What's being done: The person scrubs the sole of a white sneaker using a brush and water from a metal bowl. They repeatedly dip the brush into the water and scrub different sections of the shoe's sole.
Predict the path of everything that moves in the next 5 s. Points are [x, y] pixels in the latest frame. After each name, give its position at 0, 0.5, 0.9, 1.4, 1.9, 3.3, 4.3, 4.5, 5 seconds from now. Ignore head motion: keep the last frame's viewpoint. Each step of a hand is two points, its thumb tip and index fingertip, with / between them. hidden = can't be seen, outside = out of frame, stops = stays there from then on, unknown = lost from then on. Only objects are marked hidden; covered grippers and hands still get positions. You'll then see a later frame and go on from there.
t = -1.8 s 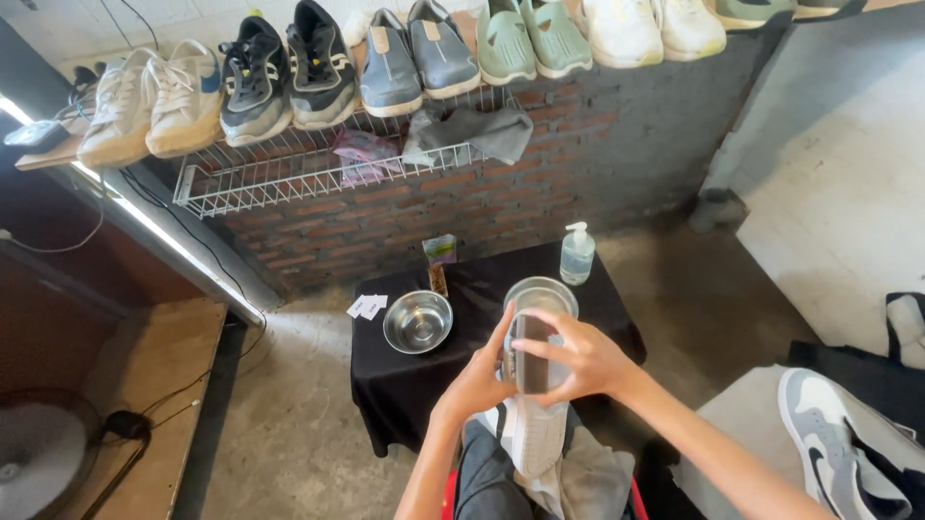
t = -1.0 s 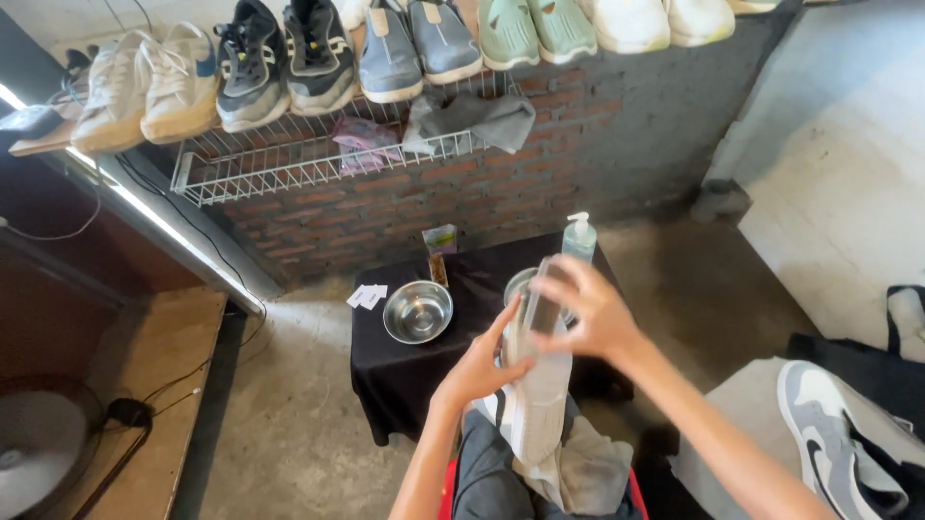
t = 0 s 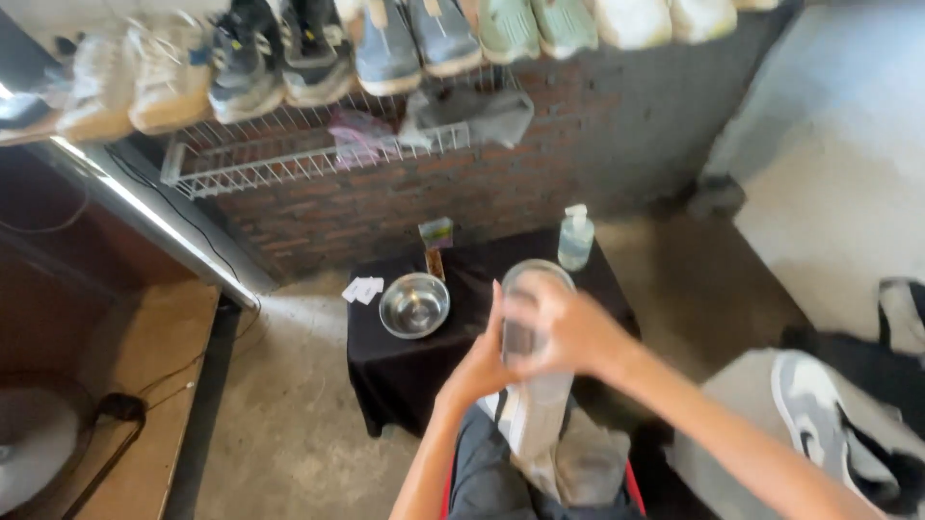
dark scrubbing brush: [520, 326] [572, 307] [528, 346] [551, 313] [539, 321] [539, 323] [534, 328] [550, 329] [561, 313]
left hand: [537, 367]/[492, 281] [532, 370]/[510, 292] [522, 376]/[516, 303] [515, 370]/[503, 302] [523, 372]/[511, 304] [532, 379]/[527, 303] [521, 377]/[513, 301] stops
right hand: [509, 367]/[498, 306] [547, 324]/[574, 282] [497, 371]/[531, 326] [526, 325]/[558, 291] [517, 328]/[551, 297] [513, 330]/[548, 299] [509, 332]/[547, 306] [523, 332]/[559, 308] [535, 326]/[567, 294]

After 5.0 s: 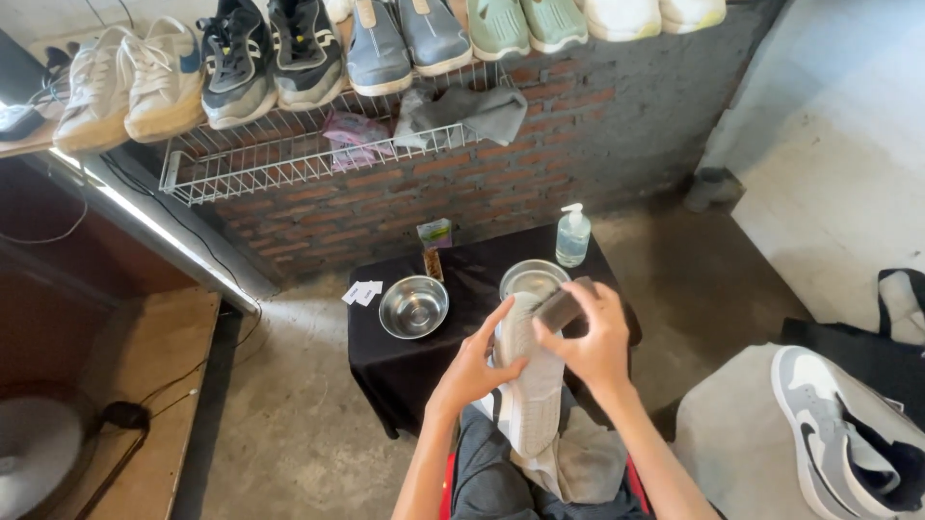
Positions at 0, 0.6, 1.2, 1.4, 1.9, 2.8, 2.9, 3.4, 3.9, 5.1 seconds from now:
white-soled sneaker: [530, 376] [528, 377] [529, 374] [528, 381] [529, 386] [531, 379] [529, 376] [512, 370] stops
dark scrubbing brush: [559, 308] [556, 310] [560, 299] [533, 324] [529, 322] [536, 310] [555, 309] [562, 328] [563, 347] [551, 347]
left hand: [521, 368]/[509, 300] [520, 368]/[510, 299] [525, 369]/[514, 297] [518, 367]/[507, 299] [518, 371]/[510, 299] [533, 369]/[521, 294] [524, 371]/[512, 300] [501, 362]/[478, 290] [501, 359]/[477, 290] [514, 355]/[491, 284]
right hand: [533, 322]/[565, 288] [528, 324]/[556, 288] [535, 311]/[567, 278] [505, 338]/[533, 293] [503, 355]/[523, 302] [512, 322]/[542, 286] [532, 316]/[562, 288] [537, 341]/[563, 310] [539, 370]/[557, 330] [529, 364]/[556, 328]

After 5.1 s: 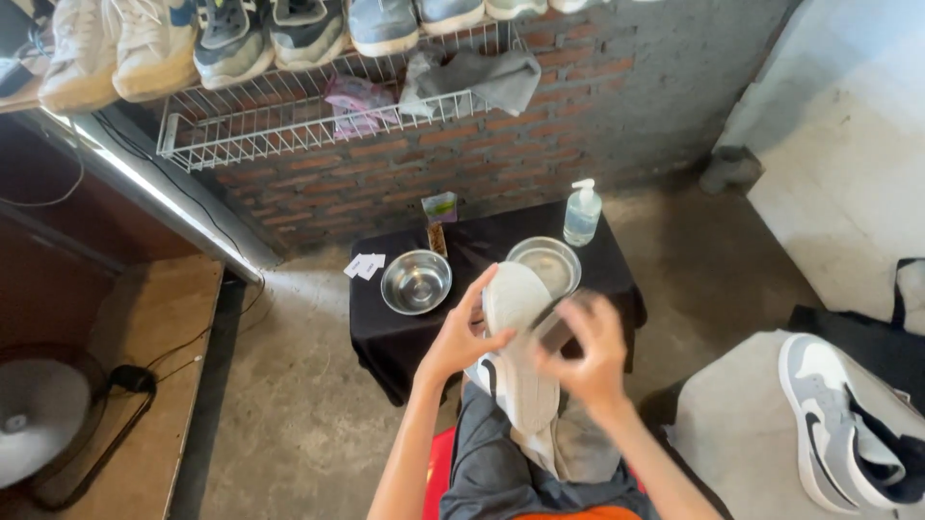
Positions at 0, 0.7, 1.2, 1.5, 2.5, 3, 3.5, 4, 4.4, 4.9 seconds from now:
white-soled sneaker: [519, 350] [515, 343] [519, 347] [514, 343] [511, 333] [512, 338] [510, 334] [509, 326] [511, 323] [508, 317]
dark scrubbing brush: [556, 328] [542, 365] [562, 347] [562, 343] [537, 355] [548, 334] [552, 330] [522, 373] [525, 356] [518, 366]
left hand: [518, 335]/[497, 261] [510, 332]/[489, 261] [512, 336]/[491, 264] [506, 329]/[484, 258] [507, 317]/[487, 250] [505, 316]/[481, 250] [502, 312]/[477, 245] [500, 308]/[479, 247] [504, 304]/[484, 244] [497, 294]/[476, 239]
right hand: [533, 344]/[563, 309] [523, 390]/[525, 354] [549, 374]/[549, 332] [555, 372]/[554, 368] [516, 369]/[531, 333] [523, 348]/[551, 310] [527, 344]/[548, 304] [506, 412]/[501, 365] [525, 392]/[508, 350] [508, 410]/[492, 355]

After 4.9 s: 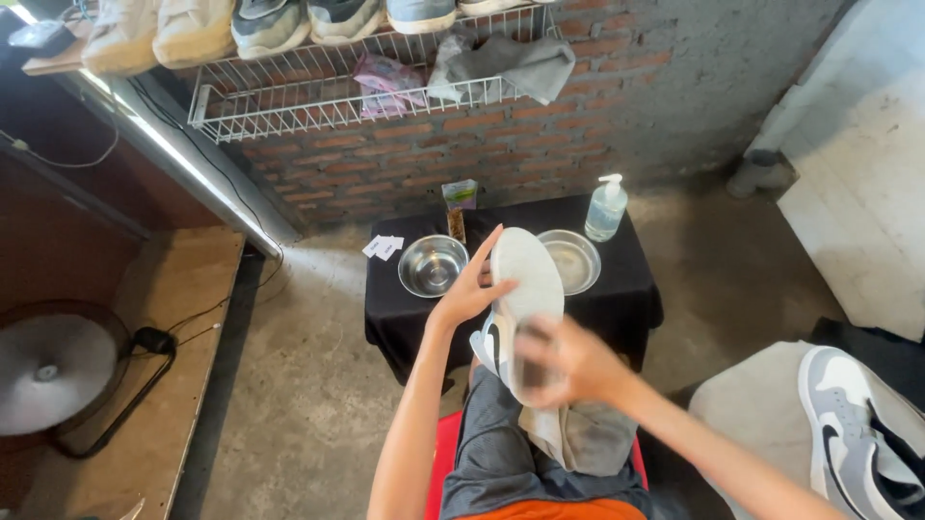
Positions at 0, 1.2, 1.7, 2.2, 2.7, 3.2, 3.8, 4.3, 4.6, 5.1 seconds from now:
dark scrubbing brush: [533, 357] [538, 376] [537, 368] [529, 395] [545, 370] [550, 389] [550, 350] [550, 348] [569, 328] [539, 355]
left hand: [517, 284]/[499, 227] [517, 282]/[502, 223] [521, 282]/[506, 224] [514, 280]/[500, 224] [511, 282]/[496, 225] [511, 285]/[494, 225] [521, 288]/[506, 228] [511, 284]/[493, 228] [502, 284]/[484, 231] [517, 315]/[502, 261]
right hand: [519, 400]/[508, 344] [536, 423]/[511, 372] [522, 410]/[512, 356] [524, 421]/[526, 417] [525, 409]/[521, 351] [551, 425]/[536, 404] [531, 380]/[537, 326] [531, 377]/[537, 324] [547, 347]/[568, 303] [515, 391]/[520, 335]

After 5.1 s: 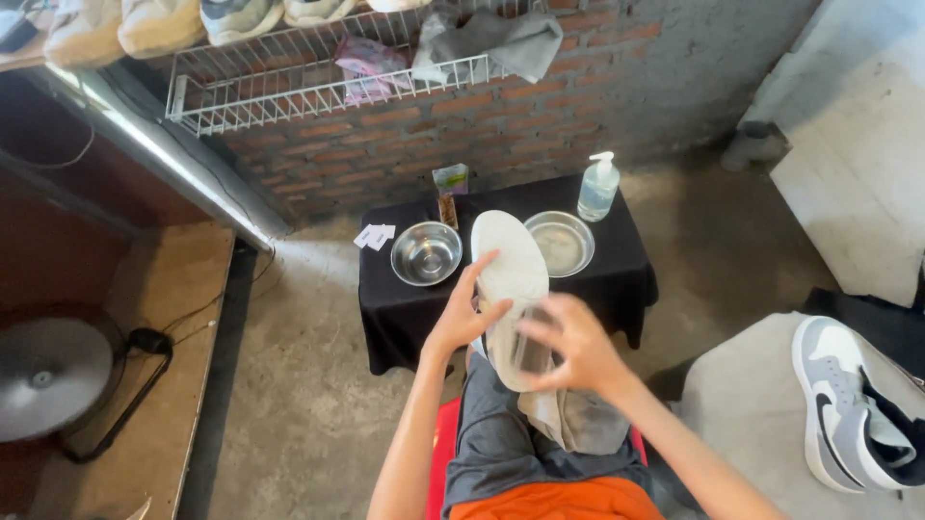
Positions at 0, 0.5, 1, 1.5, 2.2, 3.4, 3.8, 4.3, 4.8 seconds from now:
white-soled sneaker: [510, 296] [502, 274] [502, 268] [508, 269] [504, 266] [501, 260] stops
dark scrubbing brush: [533, 342] [547, 297] [542, 260] [540, 267] [546, 273] [543, 275] [540, 270] [530, 298] [530, 285]
left hand: [510, 303]/[494, 249] [500, 267]/[480, 215] [500, 264]/[485, 214] [512, 271]/[500, 217] [503, 264]/[491, 214] [501, 256]/[487, 208] [495, 248]/[481, 205] stops
right hand: [511, 379]/[514, 323] [528, 331]/[536, 278] [519, 291]/[533, 239] [520, 301]/[521, 250] [533, 313]/[529, 255] [524, 313]/[521, 255] [526, 304]/[524, 248] [521, 335]/[506, 279] [520, 322]/[511, 266]

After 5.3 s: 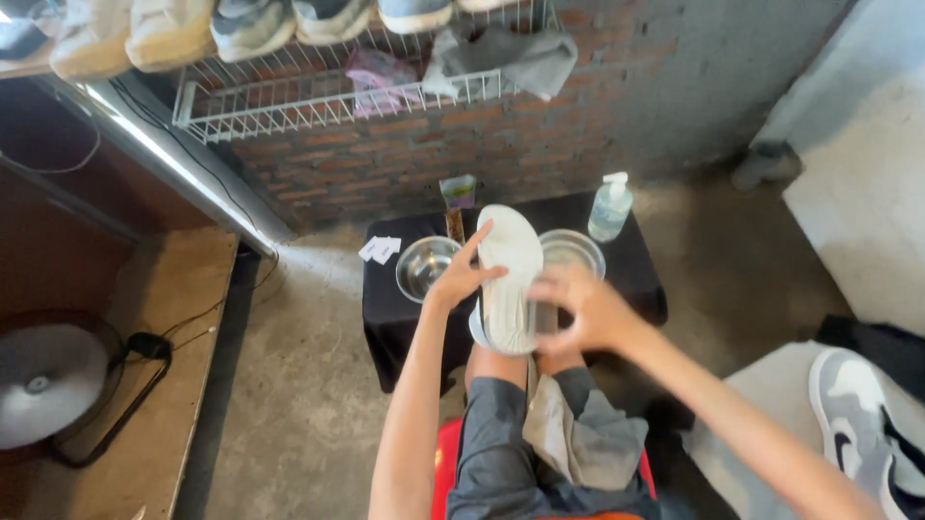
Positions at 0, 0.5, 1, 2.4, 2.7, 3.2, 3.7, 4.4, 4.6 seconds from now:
white-soled sneaker: [509, 279] [511, 281] [511, 285] [518, 282] [519, 284] [514, 285] [516, 286] [523, 293] [523, 293]
dark scrubbing brush: [545, 311] [530, 344] [551, 299] [527, 361] [532, 366] [545, 340] [551, 341] [568, 304] [551, 324]
left hand: [508, 269]/[490, 220] [509, 271]/[499, 223] [511, 271]/[495, 221] [517, 274]/[502, 223] [518, 274]/[503, 223] [515, 274]/[499, 224] [516, 278]/[501, 227] [523, 290]/[509, 232] [526, 297]/[512, 236]
right hand: [532, 351]/[521, 293] [522, 382]/[511, 330] [531, 328]/[541, 277] [514, 403]/[504, 346] [512, 406]/[510, 348] [518, 368]/[529, 312] [535, 374]/[535, 317] [545, 329]/[565, 281] [525, 346]/[542, 295]

